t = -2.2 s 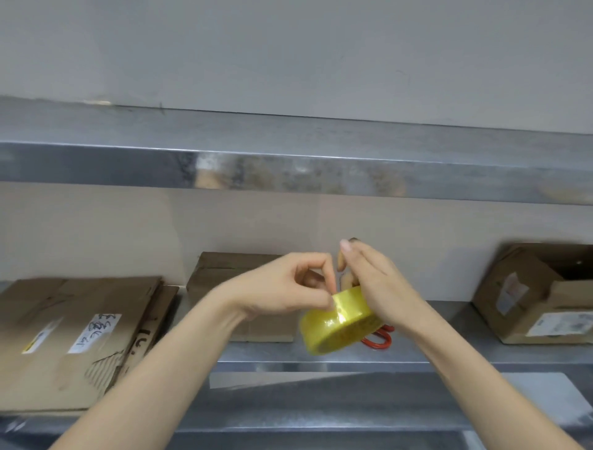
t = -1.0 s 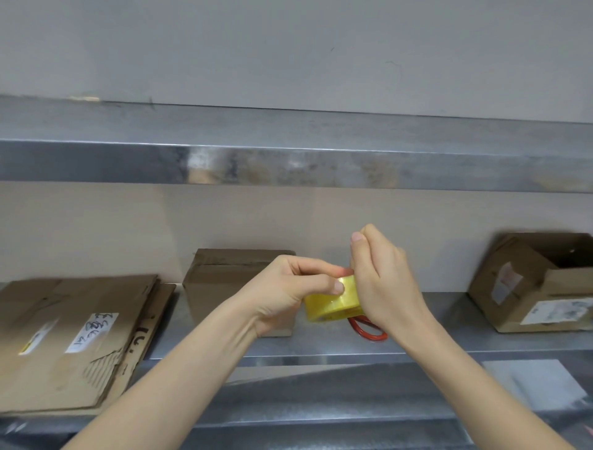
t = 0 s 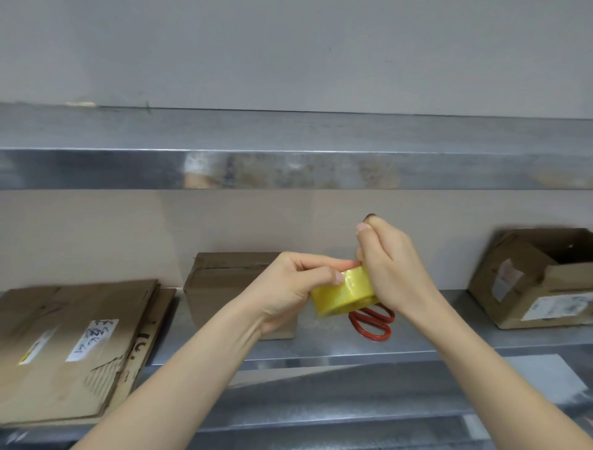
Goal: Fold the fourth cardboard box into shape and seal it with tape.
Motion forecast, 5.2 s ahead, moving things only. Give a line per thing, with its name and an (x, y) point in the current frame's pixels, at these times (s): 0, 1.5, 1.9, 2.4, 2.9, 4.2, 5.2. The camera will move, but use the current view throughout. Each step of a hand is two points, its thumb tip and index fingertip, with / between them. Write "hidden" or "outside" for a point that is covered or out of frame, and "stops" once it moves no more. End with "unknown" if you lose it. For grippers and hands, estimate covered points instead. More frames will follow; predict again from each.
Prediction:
yellow tape roll: (345, 290) (345, 277) (352, 290) (355, 287) (358, 298) (364, 289) (362, 277)
left hand: (343, 280)/(362, 266) (350, 259)/(360, 256) (351, 281)/(366, 277) (360, 275)/(369, 274) (354, 292)/(374, 286) (379, 284)/(383, 278) (363, 255)/(372, 249)
right hand: (359, 220)/(372, 247) (365, 217)/(372, 244) (378, 223)/(381, 250) (383, 223)/(385, 248) (391, 233)/(394, 257) (388, 218)/(397, 242) (379, 196)/(380, 224)

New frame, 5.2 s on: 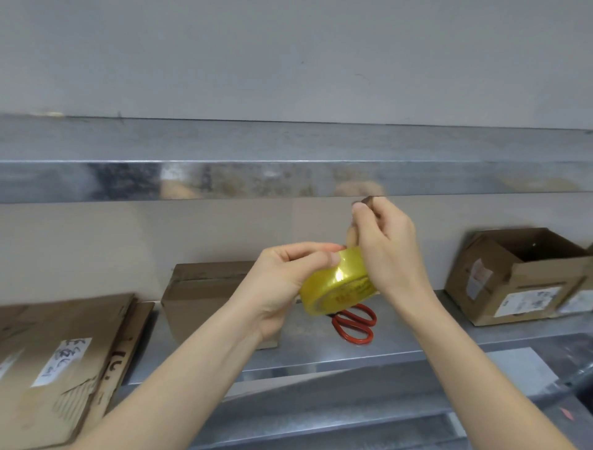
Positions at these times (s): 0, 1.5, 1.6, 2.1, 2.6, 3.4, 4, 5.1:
yellow tape roll: (339, 282) (321, 284) (322, 284) (316, 284) (307, 288) (296, 269) (297, 277) (232, 297)
left hand: (339, 260)/(347, 254) (292, 227)/(280, 260) (293, 228)/(281, 260) (297, 227)/(281, 252) (294, 234)/(298, 249) (276, 258)/(279, 260) (249, 229)/(253, 235) (198, 257)/(205, 256)
right hand: (353, 203)/(356, 229) (320, 274)/(315, 283) (318, 271)/(315, 284) (316, 272)/(306, 282) (292, 259)/(299, 279) (304, 246)/(294, 268) (300, 235)/(301, 271) (197, 251)/(232, 266)

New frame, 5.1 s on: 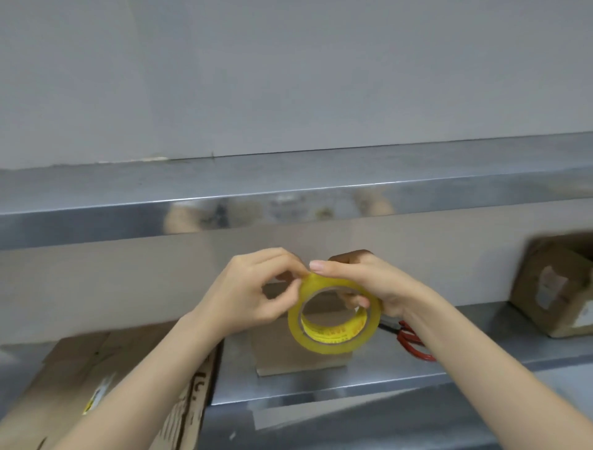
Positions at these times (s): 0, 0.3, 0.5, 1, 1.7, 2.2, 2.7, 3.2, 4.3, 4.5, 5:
yellow tape roll: (334, 312) (272, 315) (261, 318) (244, 327) (244, 304) (236, 342) (243, 344) (252, 355) (255, 353) (256, 352) (261, 351)
left hand: (296, 276)/(302, 275) (240, 278)/(249, 284) (224, 282)/(241, 283) (239, 272)/(238, 280) (240, 252)/(237, 263) (255, 271)/(254, 279) (258, 277)/(254, 285) (268, 281)/(264, 286) (261, 293)/(266, 293) (262, 293)/(266, 292) (263, 288)/(264, 284)
right hand: (304, 269)/(326, 283) (249, 301)/(269, 295) (247, 300)/(265, 295) (241, 293)/(238, 316) (227, 301)/(271, 334) (234, 330)/(248, 368) (245, 328)/(248, 367) (259, 339)/(254, 369) (266, 334)/(260, 361) (267, 332)/(259, 358) (272, 331)/(267, 359)

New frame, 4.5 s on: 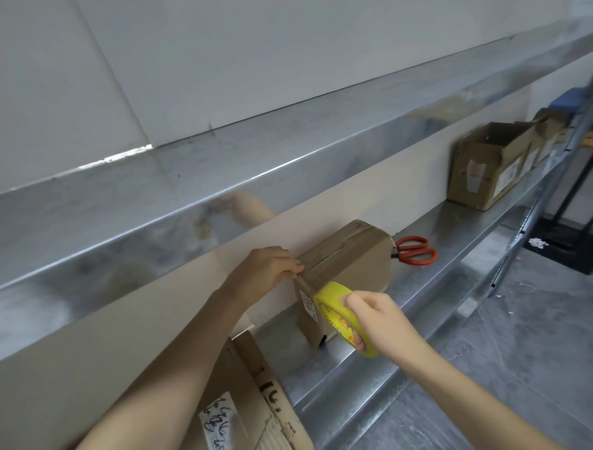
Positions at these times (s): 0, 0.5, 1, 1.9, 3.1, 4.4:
yellow tape roll: (346, 319) (349, 315) (354, 313) (373, 321) (368, 326) (400, 283)
small brown cardboard box: (345, 273) (345, 273) (345, 273) (350, 270) (351, 267) (380, 242)
left hand: (297, 272)/(300, 269) (289, 268)/(290, 264) (320, 278)/(321, 273) (331, 278)/(328, 275) (315, 279)/(326, 273) (376, 261)/(339, 245)
right hand: (343, 298)/(355, 322) (346, 294)/(361, 319) (353, 291)/(365, 316) (358, 292)/(381, 325) (350, 301)/(358, 329) (409, 255)/(405, 250)

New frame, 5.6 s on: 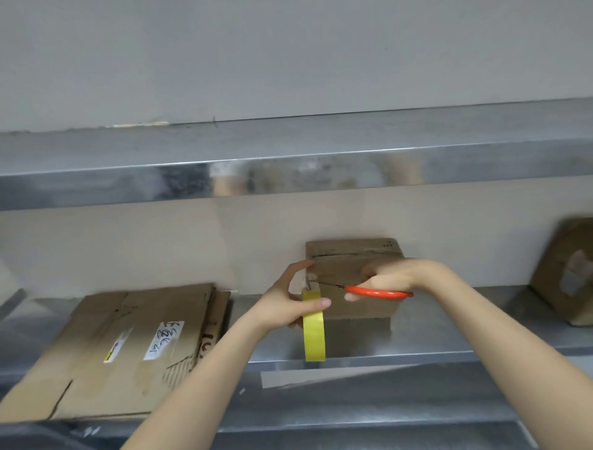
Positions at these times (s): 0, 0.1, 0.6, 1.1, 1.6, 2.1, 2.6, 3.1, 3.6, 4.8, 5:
yellow tape roll: (313, 326) (314, 327) (302, 337) (270, 317) (279, 326) stops
red-handled scissors: (365, 290) (361, 291) (355, 288) (377, 317) (417, 279) (416, 281) (420, 281) (426, 282) (435, 320) (415, 331) (415, 331)
small brown cardboard box: (352, 275) (351, 275) (350, 275) (353, 277) (353, 277) (354, 278) (358, 278) (358, 277) (357, 277) (370, 273) (385, 265)
left hand: (331, 301)/(316, 262) (331, 301)/(316, 262) (327, 311)/(313, 257) (289, 305)/(280, 282) (298, 276)/(309, 251) (314, 263)/(320, 260) (326, 266)/(318, 273) (320, 268)/(316, 272) (322, 269)/(317, 273) (326, 225)/(316, 250) (349, 243)/(327, 241)
right hand: (344, 293)/(366, 294) (339, 296)/(364, 298) (337, 301)/(365, 288) (360, 331)/(370, 318) (394, 283)/(412, 281) (395, 282)/(410, 279) (399, 280)/(419, 283) (413, 285)/(429, 291) (419, 317)/(442, 321) (423, 218)/(425, 252) (444, 236)/(459, 252)

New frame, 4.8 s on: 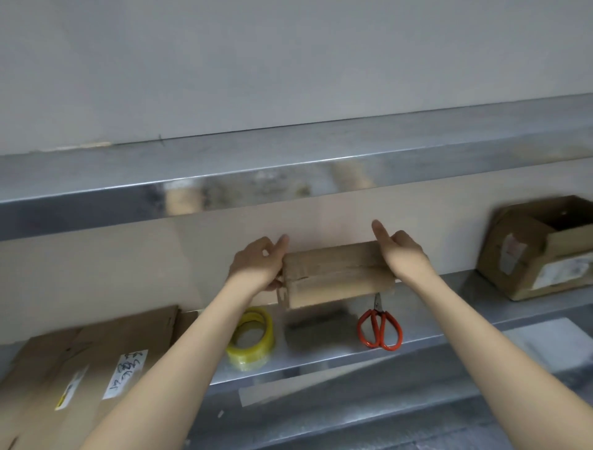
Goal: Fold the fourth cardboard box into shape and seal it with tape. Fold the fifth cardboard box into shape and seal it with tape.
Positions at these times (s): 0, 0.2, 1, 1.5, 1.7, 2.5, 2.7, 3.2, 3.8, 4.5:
small brown cardboard box: (336, 275) (350, 265) (429, 264) (433, 272) (425, 271) (416, 272) (420, 272) (440, 260) (440, 260) hidden
left hand: (286, 234)/(279, 259) (309, 249)/(289, 249) (438, 313)/(412, 265) (437, 301)/(429, 263) (423, 302)/(420, 261) (454, 295)/(419, 247) (462, 298)/(421, 250) (381, 281)/(353, 249) (118, 324)/(106, 311) (41, 366)/(20, 362)
right hand: (375, 218)/(381, 250) (395, 233)/(410, 247) (490, 290)/(522, 270) (501, 287)/(519, 274) (496, 288)/(510, 274) (488, 266)/(510, 256) (501, 268)/(521, 249) (427, 263)/(443, 226) (178, 327)/(201, 296) (112, 364)/(145, 318)

